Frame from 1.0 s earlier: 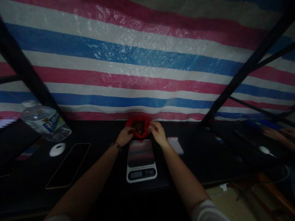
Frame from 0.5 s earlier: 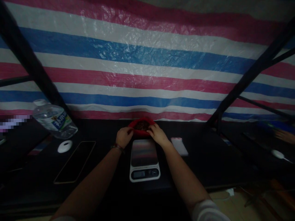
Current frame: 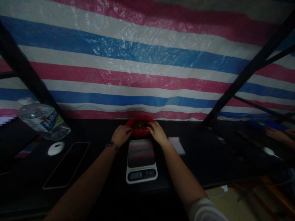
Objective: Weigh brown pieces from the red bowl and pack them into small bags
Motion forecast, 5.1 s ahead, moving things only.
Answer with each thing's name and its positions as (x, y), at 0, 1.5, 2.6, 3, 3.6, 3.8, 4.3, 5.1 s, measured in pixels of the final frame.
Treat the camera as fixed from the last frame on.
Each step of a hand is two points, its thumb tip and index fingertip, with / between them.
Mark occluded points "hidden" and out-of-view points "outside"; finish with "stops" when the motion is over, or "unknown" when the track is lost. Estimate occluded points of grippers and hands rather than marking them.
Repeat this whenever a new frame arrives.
left hand: (131, 130)/(132, 130) (136, 131)/(136, 129) (136, 129)/(139, 125) (133, 129)/(137, 127) (135, 131)/(136, 130) (138, 133)/(137, 131) (139, 133)/(140, 133) (142, 127)/(143, 126)
right hand: (148, 128)/(147, 124) (146, 131)/(142, 129) (142, 131)/(141, 124) (142, 132)/(142, 124) (146, 132)/(145, 124) (146, 133)/(145, 125) (146, 133)/(146, 126) (143, 132)/(143, 126)

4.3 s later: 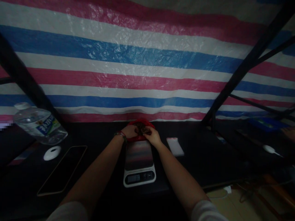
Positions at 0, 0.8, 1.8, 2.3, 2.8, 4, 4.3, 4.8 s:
small clear cup: (145, 131) (142, 130) (142, 131) (143, 130) (143, 130) (145, 129) (143, 135) (141, 146)
left hand: (137, 135)/(138, 135) (139, 129)/(141, 128) (139, 127)/(143, 125) (139, 128)/(142, 126) (137, 128)/(142, 126) (133, 131)/(137, 131) (135, 136)/(136, 132) (134, 128)/(135, 126)
right hand: (144, 135)/(144, 128) (141, 134)/(141, 127) (141, 133)/(141, 128) (142, 133)/(143, 127) (142, 133)/(142, 127) (143, 133)/(144, 126) (143, 140)/(142, 131) (144, 147)/(142, 136)

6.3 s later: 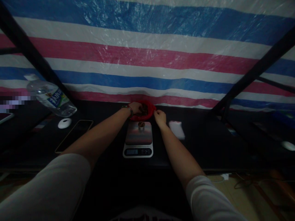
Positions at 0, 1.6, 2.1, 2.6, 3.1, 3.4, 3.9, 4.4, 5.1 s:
small clear cup: (141, 126) (140, 125) (136, 125) stops
handful of brown pieces: hidden hidden hidden hidden (141, 110) (143, 122) (142, 125) (140, 128) (141, 128)
left hand: (141, 113)/(142, 110) (137, 132)/(141, 120) (138, 131)/(143, 120) (128, 112)/(132, 111) (129, 113)/(132, 114) (130, 113)/(134, 115) (130, 113)/(133, 115) (130, 113)/(133, 115) (131, 119)/(135, 118)
right hand: (155, 111)/(154, 115) (140, 116)/(137, 113) (139, 114)/(137, 113) (140, 111)/(137, 110) (141, 111)/(139, 110) (142, 124)/(139, 123) (139, 128)/(138, 128) (140, 123)/(136, 123) (145, 124)/(140, 123)

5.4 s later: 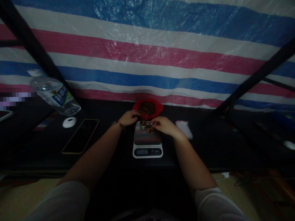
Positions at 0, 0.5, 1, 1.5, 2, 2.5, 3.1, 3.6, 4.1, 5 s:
right hand: (154, 126)/(150, 125) (152, 132)/(147, 126) (153, 129)/(150, 129) (154, 128)/(150, 129) (155, 128)/(151, 129) (155, 128)/(151, 130) (155, 128)/(151, 128) (156, 128)/(152, 128) (156, 128)/(152, 127) (159, 114)/(155, 112)

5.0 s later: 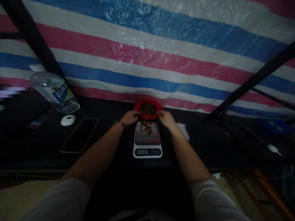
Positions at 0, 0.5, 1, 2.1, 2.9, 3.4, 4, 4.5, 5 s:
small clear zip bag: hidden (179, 128) (178, 129) (164, 115) (148, 109) (147, 111) (145, 111) stops
left hand: (138, 118)/(143, 115) (137, 115)/(141, 113) (135, 114)/(139, 114) (135, 111)/(137, 109) (142, 112)/(142, 113) (147, 116)/(147, 117) stops
right hand: (159, 115)/(155, 114) (175, 125)/(178, 124) (177, 134)/(178, 136) (168, 115)/(166, 115) (150, 114)/(147, 112) (148, 118)/(145, 116) (148, 118)/(146, 118) stops

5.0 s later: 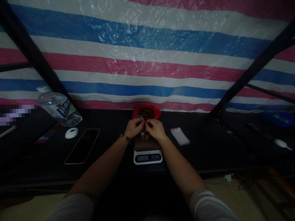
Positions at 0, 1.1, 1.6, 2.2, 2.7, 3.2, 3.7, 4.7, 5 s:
small clear cup: (142, 132) hidden hidden hidden (142, 131) (148, 122) (147, 123) (164, 121) (162, 121)
small clear zip bag: (141, 119) (143, 119) (146, 118) (141, 125) (131, 119) (138, 123) (139, 124) (138, 122) (138, 122)
left hand: (144, 123)/(145, 124) (145, 124)/(145, 126) (141, 124)/(144, 115) (144, 133)/(146, 117) (136, 123)/(134, 115) (143, 129)/(142, 119) (144, 129)/(143, 120) (142, 126)/(141, 117) (142, 126)/(141, 117)
right hand: (146, 124)/(145, 123) (148, 123)/(142, 121) (148, 123)/(147, 117) (142, 128)/(141, 123) (142, 136)/(140, 126) (145, 126)/(146, 117) (145, 126)/(144, 120) (163, 123)/(161, 119) (159, 125)/(160, 118)

